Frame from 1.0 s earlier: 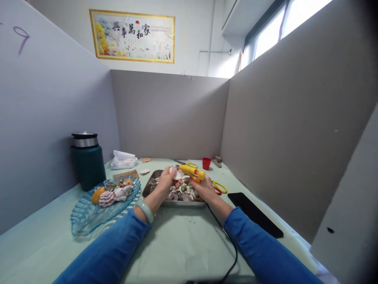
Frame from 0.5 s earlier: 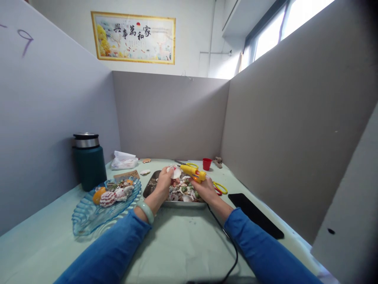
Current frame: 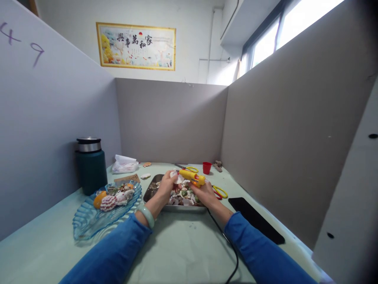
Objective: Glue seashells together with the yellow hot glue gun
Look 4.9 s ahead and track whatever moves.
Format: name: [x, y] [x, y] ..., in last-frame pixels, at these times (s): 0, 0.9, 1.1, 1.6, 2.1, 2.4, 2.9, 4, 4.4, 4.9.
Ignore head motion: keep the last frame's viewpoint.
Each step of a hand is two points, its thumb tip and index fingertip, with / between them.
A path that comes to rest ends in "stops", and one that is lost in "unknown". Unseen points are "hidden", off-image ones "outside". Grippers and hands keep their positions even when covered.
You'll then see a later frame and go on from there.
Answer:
yellow hot glue gun: [193, 177] [193, 176] [193, 177] [194, 176] [193, 176] [194, 176] [202, 171] [199, 173] stops
white seashell piece: [177, 177] [177, 177] [177, 177] [177, 176] [178, 177] [179, 177] [185, 181] stops
left hand: [181, 174]/[178, 174] [181, 175]/[178, 174] [181, 175]/[179, 176] [179, 174]/[177, 175] [181, 175]/[179, 176] [182, 175]/[180, 177] [187, 179]/[188, 178] [184, 175]/[189, 176] stops
right hand: [190, 183]/[189, 184] [191, 183]/[190, 184] [191, 182]/[190, 184] [191, 182]/[191, 185] [191, 183]/[191, 184] [191, 183]/[191, 185] [194, 175]/[196, 181] [191, 179]/[194, 185] stops

